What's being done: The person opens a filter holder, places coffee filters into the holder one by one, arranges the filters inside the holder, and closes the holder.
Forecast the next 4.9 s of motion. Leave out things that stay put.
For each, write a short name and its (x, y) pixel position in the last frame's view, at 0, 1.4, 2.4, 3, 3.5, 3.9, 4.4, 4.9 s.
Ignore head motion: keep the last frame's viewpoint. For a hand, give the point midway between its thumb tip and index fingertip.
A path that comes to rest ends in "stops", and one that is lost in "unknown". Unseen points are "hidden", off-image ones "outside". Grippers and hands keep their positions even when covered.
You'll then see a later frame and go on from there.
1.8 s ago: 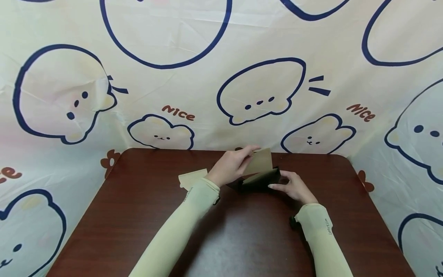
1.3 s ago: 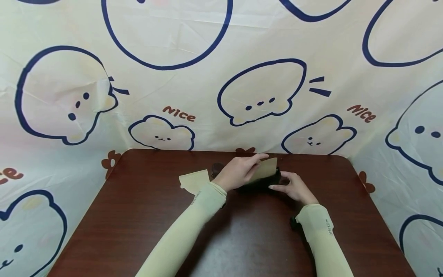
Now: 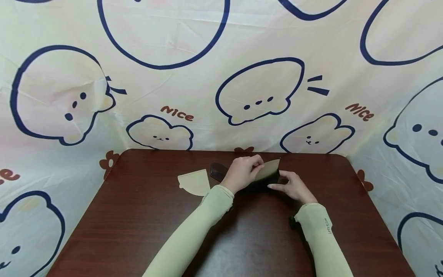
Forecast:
brown paper coffee filter: (267, 171) (266, 172) (268, 174) (267, 174) (268, 173) (266, 174) (259, 177) hidden
left hand: (259, 167) (258, 169) (259, 172) (260, 171) (261, 171) (261, 171) (249, 162) (222, 153)

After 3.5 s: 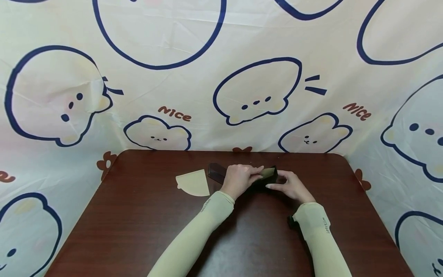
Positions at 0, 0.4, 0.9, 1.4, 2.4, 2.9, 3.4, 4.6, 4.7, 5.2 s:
brown paper coffee filter: (266, 173) (265, 174) (258, 177) hidden hidden hidden hidden hidden hidden hidden
brown paper coffee filter: (193, 182) (193, 182) (193, 182) (193, 182) (198, 184) (200, 183) (198, 178) (198, 176) stops
left hand: (259, 171) (259, 171) (247, 162) (220, 153) (196, 182) (196, 184) (188, 178) stops

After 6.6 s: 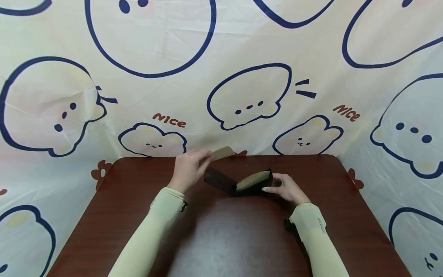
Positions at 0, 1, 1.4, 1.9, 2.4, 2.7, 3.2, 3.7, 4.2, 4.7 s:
brown paper coffee filter: (221, 154) (254, 164) (256, 173) (259, 175) (259, 175) (260, 177) (259, 176) (259, 177) (259, 177) (257, 179)
left hand: (209, 157) (242, 167) (246, 172) (248, 176) (248, 178) (248, 181) (247, 183) (247, 182) (249, 180) (245, 172)

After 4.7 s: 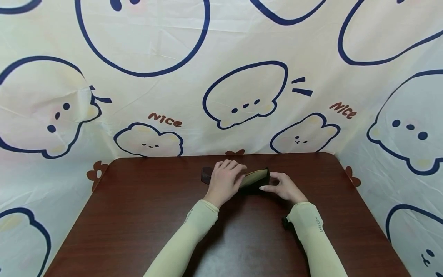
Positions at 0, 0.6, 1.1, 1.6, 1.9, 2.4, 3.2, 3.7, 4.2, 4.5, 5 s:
left hand: (242, 171) (219, 155) (214, 163) (214, 173) (212, 171) (212, 174) (220, 174) (224, 173) (229, 175) (232, 174) (236, 173)

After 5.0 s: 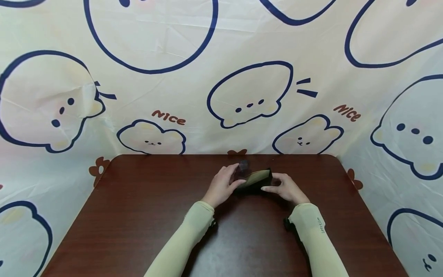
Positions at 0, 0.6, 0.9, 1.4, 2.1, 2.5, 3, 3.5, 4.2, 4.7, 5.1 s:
dark filter holder with hinged translucent lid: (254, 185) (256, 183) (257, 182) (259, 180) (259, 180) (260, 179) (260, 179) (259, 180) (255, 181) (251, 181) (243, 177)
left hand: (239, 173) (244, 173) (248, 174) (251, 175) (253, 176) (254, 176) (254, 176) (252, 176) (244, 182) (240, 183) (235, 183)
right hand: (260, 187) (260, 186) (259, 185) (258, 185) (258, 184) (258, 183) (258, 184) (257, 184) (256, 185) (251, 186) (245, 177)

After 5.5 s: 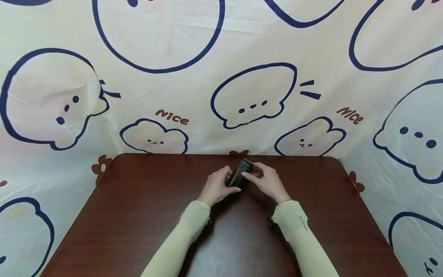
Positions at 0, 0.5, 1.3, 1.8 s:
dark filter holder with hinged translucent lid: (239, 176) (233, 181) (229, 183) (229, 183)
left hand: (233, 184) (231, 178) (227, 176) (227, 176)
right hand: (241, 169) (235, 166) (229, 166) (229, 166)

